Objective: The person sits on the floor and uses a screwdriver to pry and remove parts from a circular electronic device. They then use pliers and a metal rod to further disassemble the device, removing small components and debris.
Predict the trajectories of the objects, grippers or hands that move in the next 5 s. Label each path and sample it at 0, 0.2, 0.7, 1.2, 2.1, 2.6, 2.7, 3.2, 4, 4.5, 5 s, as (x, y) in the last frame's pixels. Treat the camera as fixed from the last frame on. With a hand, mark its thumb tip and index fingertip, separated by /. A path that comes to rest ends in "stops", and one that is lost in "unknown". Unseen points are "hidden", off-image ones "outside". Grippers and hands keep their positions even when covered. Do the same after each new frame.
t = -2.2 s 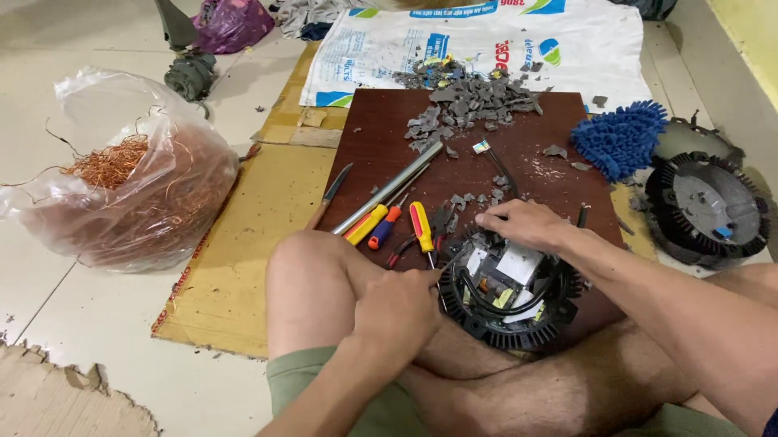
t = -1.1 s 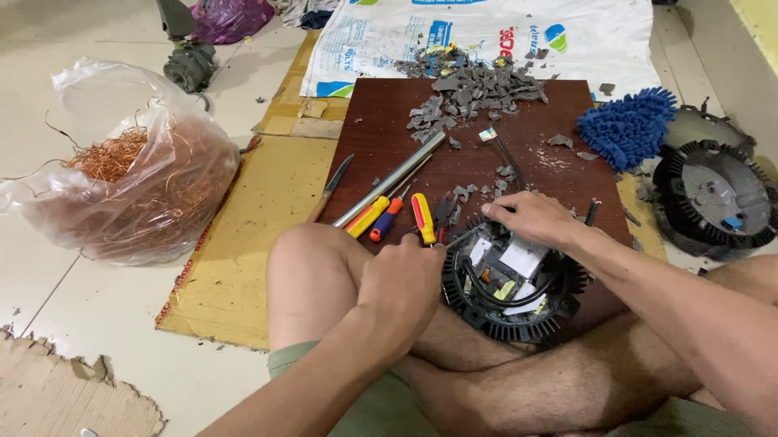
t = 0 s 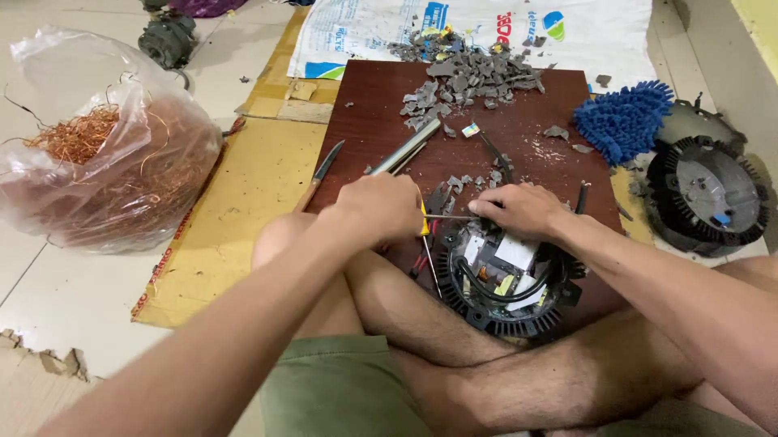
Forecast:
round black finned device with circuit board and cables: (507, 274) (508, 274) (507, 273) (508, 272) (515, 273) (513, 274) (514, 273) (515, 273) (525, 274) stops
long screwdriver with dark blue handle: (428, 216) (424, 236) (424, 256) (449, 243) (450, 247) (448, 251) (448, 251) (444, 256) (434, 257) stops
left hand: (417, 218)/(411, 221) (418, 251)/(401, 250) (409, 263)/(412, 258) (428, 251)/(430, 256) (425, 262)/(450, 248) (433, 269)/(447, 252) (432, 269)/(442, 254) (435, 271)/(428, 271) (428, 275)/(416, 279) stops
right hand: (469, 205)/(474, 218) (469, 201)/(474, 214) (471, 200)/(475, 211) (475, 199)/(476, 213) (480, 202)/(490, 202) (504, 224)/(521, 210) (509, 226)/(522, 214) (528, 231)/(511, 226) (531, 235)/(539, 228) (553, 243)/(554, 234) (588, 224)/(587, 211)

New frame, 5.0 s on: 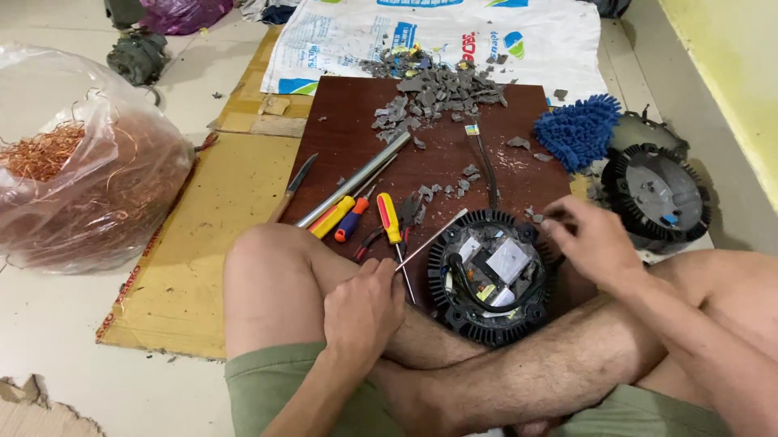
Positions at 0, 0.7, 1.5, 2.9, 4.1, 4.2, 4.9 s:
round black finned device with circuit board and cables: (492, 276) (483, 275) (472, 272) (470, 273) (470, 274) (472, 272) (481, 265)
long screwdriver with dark blue handle: (402, 263) (410, 267) hidden (399, 250) (386, 256) (384, 258) (425, 265)
left hand: (394, 284)/(385, 288) (402, 284)/(407, 282) (434, 243)/(428, 242) (379, 259)/(397, 259) (374, 259)/(389, 253) (377, 268)/(391, 257) (408, 299)/(420, 287)
right hand: (545, 227)/(544, 216) (475, 240)/(479, 205) (448, 237)/(452, 206) (451, 240)/(456, 206) (452, 238)/(455, 207) (453, 239)/(454, 206) (462, 228)/(463, 203)

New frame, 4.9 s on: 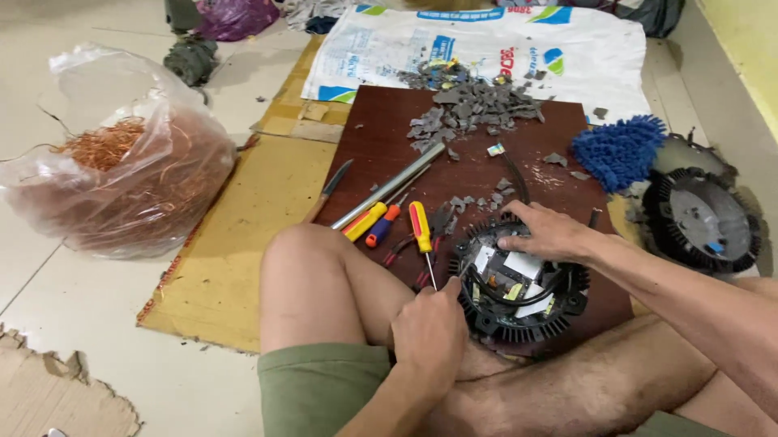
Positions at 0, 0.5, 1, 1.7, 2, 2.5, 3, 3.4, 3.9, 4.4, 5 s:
long screwdriver with dark blue handle: (462, 277) (479, 302) (458, 283) (464, 281) (463, 286) (465, 287) (464, 287) (461, 291) (455, 272) (430, 275) (420, 265)
left hand: (443, 309)/(456, 299) (474, 312)/(477, 295) (447, 302)/(440, 297) (452, 307)/(451, 304) (459, 296)/(451, 306) (462, 298)/(449, 308) (460, 296)/(449, 305) (459, 300)/(445, 310) (448, 288)/(453, 274) (419, 285)/(431, 277) (405, 275)/(417, 268)
right hand: (499, 243)/(501, 218) (502, 231)/(506, 215) (507, 229)/(513, 215) (519, 223)/(528, 216) (522, 223)/(530, 217) (514, 242)/(535, 233) (511, 231)/(517, 234) (528, 206)/(530, 210) (514, 257)/(528, 239) (492, 257)/(501, 220) (481, 253)/(483, 210)

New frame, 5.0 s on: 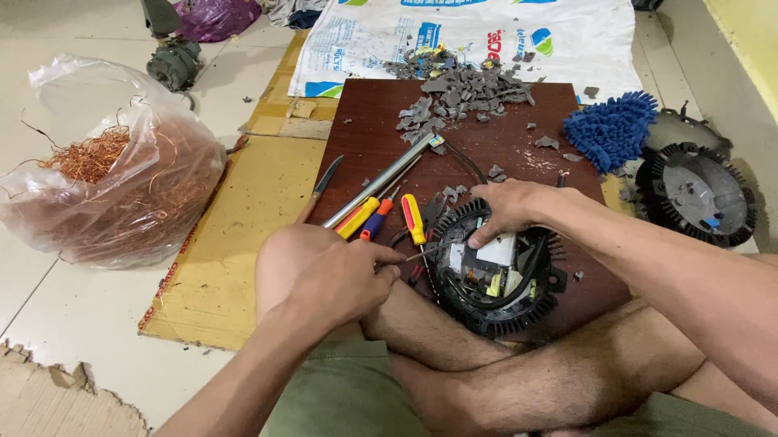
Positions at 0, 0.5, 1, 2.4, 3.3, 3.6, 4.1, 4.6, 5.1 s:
round black finned device with circuit board and cables: (494, 265) (496, 269) (494, 268) (511, 277) (505, 283) (515, 279) stops
long screwdriver with dark blue handle: (407, 257) (417, 257) (416, 255) (443, 251) (423, 284) (429, 280) (420, 285) (420, 290) (428, 291)
left hand: (392, 269)/(405, 261) (402, 270)/(414, 263) (406, 266)/(410, 272) (434, 259)/(443, 252) (426, 302)/(419, 282) (429, 302)/(418, 290) (427, 300)/(421, 289) (429, 302)/(421, 279) (412, 317)/(433, 306)
right hand: (472, 241)/(472, 198) (473, 243)/(479, 197) (470, 242)/(476, 198) (491, 250)/(500, 217) (488, 238)/(496, 203) (524, 287)/(528, 270) (472, 259)/(477, 218) (487, 240)/(482, 220) (485, 264)/(484, 232)

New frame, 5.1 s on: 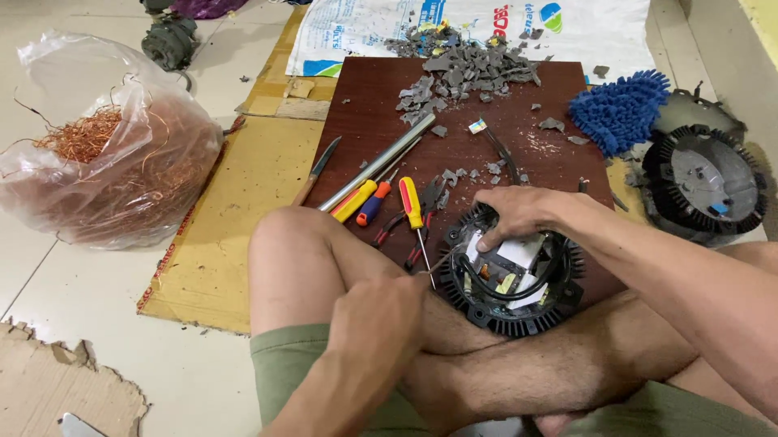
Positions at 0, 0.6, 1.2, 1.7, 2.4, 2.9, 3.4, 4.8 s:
round black finned device with circuit board and cables: (508, 267) (511, 266) (508, 233) (516, 222) (512, 237) (511, 237) (519, 233) (507, 240)
long screwdriver with dark blue handle: (419, 277) (405, 284) (487, 279) (480, 257) (478, 274) (449, 268) (430, 275) (428, 275)
left hand: (402, 302)/(425, 291) (403, 306)/(418, 291) (435, 303)/(443, 281) (430, 279)/(432, 271) (462, 284)/(461, 270) (445, 271)/(450, 260) (449, 281)/(456, 273) (448, 284)/(456, 271)
right hand: (481, 250)/(482, 217) (501, 236)/(520, 209) (521, 202)/(551, 201) (543, 200)/(565, 207) (544, 219)/(572, 229) (545, 214)/(577, 178) (473, 225)/(480, 216) (460, 223)/(512, 174)

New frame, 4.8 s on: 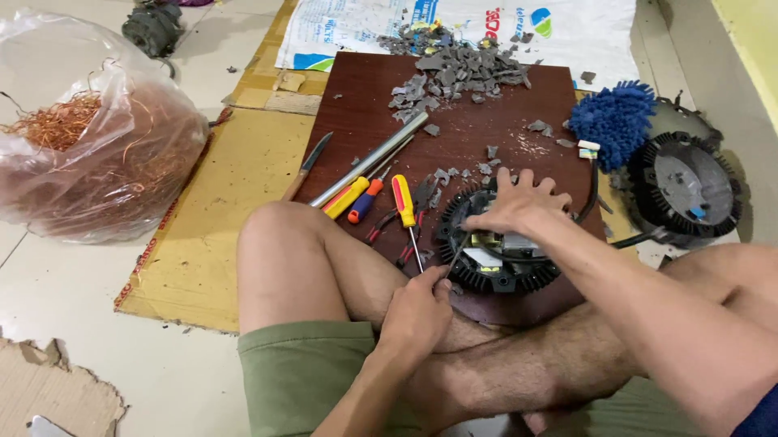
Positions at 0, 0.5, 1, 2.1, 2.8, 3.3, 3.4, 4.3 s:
round black finned device with circuit board and cables: (501, 240) (506, 240) (507, 255) (513, 219) (526, 230) (533, 215) (525, 216) (525, 216)
long screwdriver with dark blue handle: (447, 273) (444, 276) (463, 276) (416, 211) (442, 220) stops
blue and orange screwdriver: (370, 194) (370, 194) (370, 194) (370, 194) (372, 178) (487, 220) (487, 221) (439, 213)
left hand: (444, 283)/(450, 270) (445, 282)/(449, 268) (443, 282)/(446, 271) (400, 236)/(400, 228) (362, 168)/(355, 180) (485, 208)/(479, 215) (493, 209)/(485, 215) (429, 202)/(422, 212)
right hand: (455, 222)/(506, 175) (504, 202)/(513, 180) (511, 216)/(538, 196) (495, 205)/(516, 188) (535, 254)/(542, 175) (499, 239)/(498, 215) (494, 239)/(501, 228) (500, 223)/(490, 217)

